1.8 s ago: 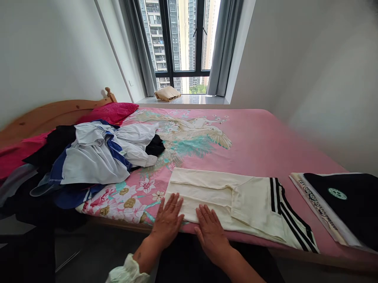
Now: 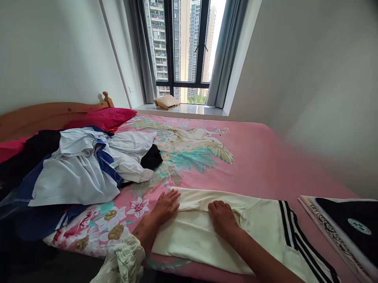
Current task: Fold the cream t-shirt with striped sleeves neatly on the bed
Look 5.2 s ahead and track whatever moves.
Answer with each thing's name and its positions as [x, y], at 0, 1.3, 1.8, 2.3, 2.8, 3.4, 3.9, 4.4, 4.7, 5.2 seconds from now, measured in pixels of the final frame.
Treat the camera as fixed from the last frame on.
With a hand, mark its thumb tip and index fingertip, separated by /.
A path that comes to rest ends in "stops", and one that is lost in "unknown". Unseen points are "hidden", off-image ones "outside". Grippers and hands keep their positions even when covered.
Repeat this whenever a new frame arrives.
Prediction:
left hand: [176, 204]/[179, 194] [167, 201]/[166, 192] [163, 243]/[166, 226] [178, 254]/[177, 227] [169, 247]/[184, 235] [187, 268]/[198, 247] [162, 245]/[160, 225] [154, 249]/[155, 224] [151, 237]/[153, 220] [148, 244]/[152, 236]
right hand: [218, 216]/[210, 210] [204, 207]/[207, 194] [177, 240]/[178, 216] outside/[244, 253] outside/[271, 268] outside/[273, 271] outside/[276, 272] outside/[242, 278] [212, 275]/[205, 252] [171, 249]/[166, 233]

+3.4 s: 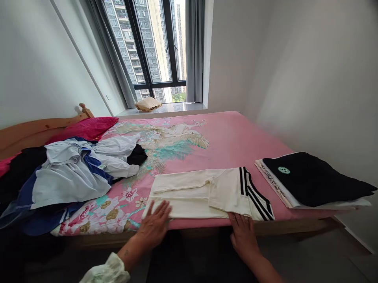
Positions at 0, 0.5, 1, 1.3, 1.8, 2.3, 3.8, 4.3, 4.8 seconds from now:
cream t-shirt with black stripes: [208, 194] [208, 194] [208, 194] [208, 194] [208, 194] [208, 194] [219, 190] [221, 188] [223, 190]
left hand: [166, 222]/[174, 208] [149, 216]/[147, 204] [145, 221]/[143, 205] [141, 214]/[142, 203] [138, 217]/[142, 213] [136, 216]/[141, 210] [243, 186]/[235, 177] [249, 186]/[241, 177] [249, 186]/[242, 177]
right hand: [236, 231]/[229, 213] [238, 231]/[229, 212] [207, 225]/[200, 216] [181, 220]/[178, 209] [154, 213]/[149, 205] [155, 201]/[152, 193] unknown

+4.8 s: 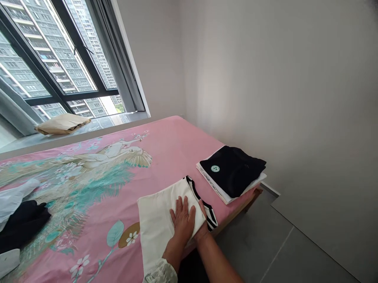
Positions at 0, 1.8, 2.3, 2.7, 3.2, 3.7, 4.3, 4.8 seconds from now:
cream t-shirt with black stripes: [171, 222] [162, 220] [149, 238] [153, 236] [152, 235] [153, 240] [148, 249] [148, 249]
right hand: [201, 200]/[186, 200] [147, 211]/[158, 183] [169, 210]/[170, 205] [187, 217]/[191, 221] [187, 222]/[195, 225] [186, 225]/[193, 228] [172, 260]/[164, 247] [155, 240]/[151, 223]

